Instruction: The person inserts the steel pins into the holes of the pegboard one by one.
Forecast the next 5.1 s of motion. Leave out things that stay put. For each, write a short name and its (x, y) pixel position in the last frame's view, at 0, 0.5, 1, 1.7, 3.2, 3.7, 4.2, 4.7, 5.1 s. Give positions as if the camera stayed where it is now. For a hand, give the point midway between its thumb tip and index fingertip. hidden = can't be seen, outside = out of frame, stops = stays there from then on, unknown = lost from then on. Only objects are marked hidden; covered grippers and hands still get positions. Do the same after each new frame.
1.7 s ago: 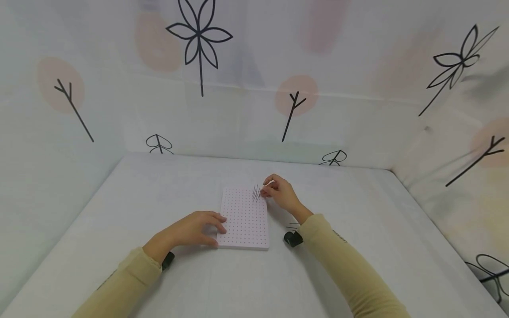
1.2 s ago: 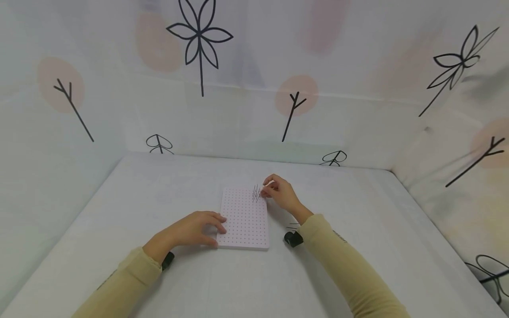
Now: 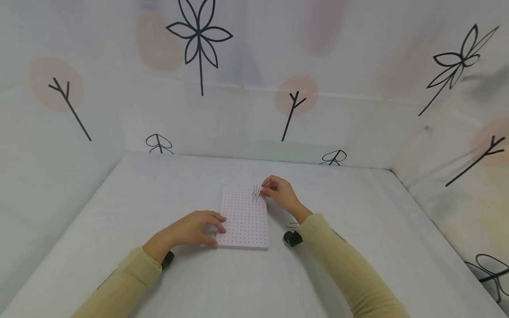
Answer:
thin steel pin: (293, 223) (293, 223) (293, 223) (293, 223) (293, 223) (299, 223) (300, 222) (299, 215) (295, 210)
right hand: (270, 189) (268, 191) (272, 192) (286, 197) (305, 222) (304, 225) (305, 223) (302, 218) (297, 212)

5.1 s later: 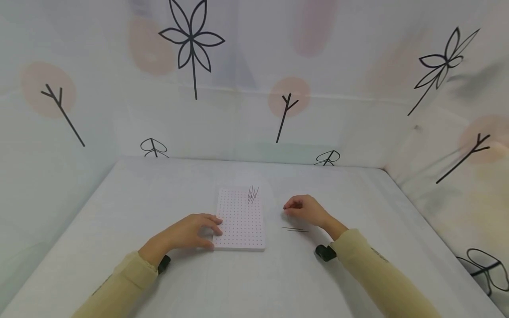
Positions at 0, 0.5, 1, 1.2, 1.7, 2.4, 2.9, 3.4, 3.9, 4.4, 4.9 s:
thin steel pin: (289, 209) (281, 203) (274, 199) (272, 197) (267, 195) (260, 193) (260, 192) (257, 194) (256, 195) hidden hidden
right hand: (292, 212) (283, 206) (277, 202) (275, 200) (269, 196) (264, 194) (265, 194) (263, 197) (262, 198) (269, 198) (277, 202)

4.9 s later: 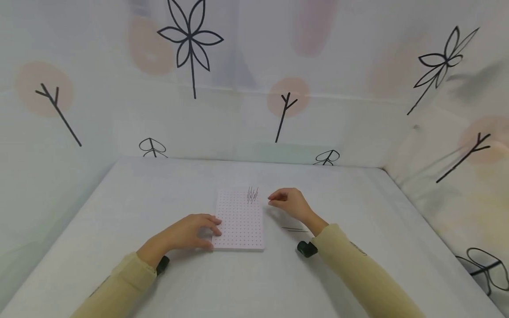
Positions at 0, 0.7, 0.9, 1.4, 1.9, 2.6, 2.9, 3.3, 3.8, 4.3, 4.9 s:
thin steel pin: (291, 228) (291, 228) (291, 228) (291, 228) (290, 228) (291, 227) (291, 222) (288, 214) (284, 208) (279, 203) (271, 199)
right hand: (277, 202) (290, 212) (293, 215) (298, 227) (296, 231) (297, 230) (296, 225) (292, 217) (287, 212) (282, 207) (275, 200)

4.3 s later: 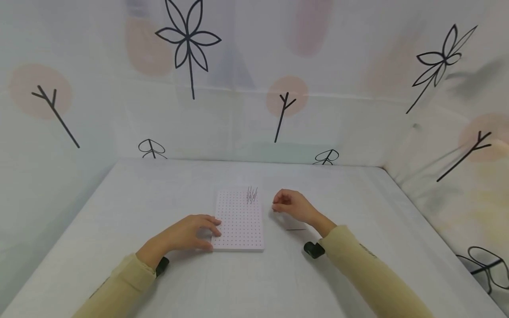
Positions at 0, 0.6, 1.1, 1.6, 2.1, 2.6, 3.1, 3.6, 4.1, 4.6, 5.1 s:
thin steel pin: (278, 203) (270, 199) (264, 197) (261, 196) (259, 196) (256, 197) hidden hidden hidden hidden hidden
right hand: (281, 207) (274, 200) (267, 198) (266, 196) (264, 198) (264, 200) (269, 203) (278, 210) (288, 216) (297, 225) (301, 233)

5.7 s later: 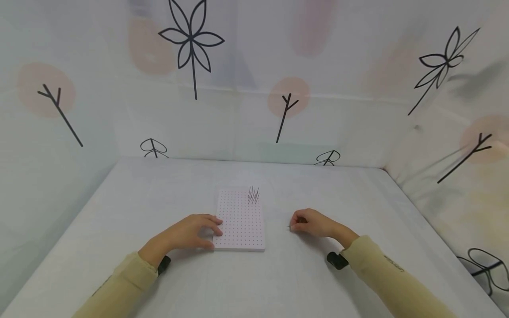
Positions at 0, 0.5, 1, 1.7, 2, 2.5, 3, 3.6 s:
thin steel pin: (295, 224) (290, 212) (280, 205) (264, 195) (260, 192) stops
right hand: (300, 229) (293, 216) (283, 208) (270, 196) (268, 191) stops

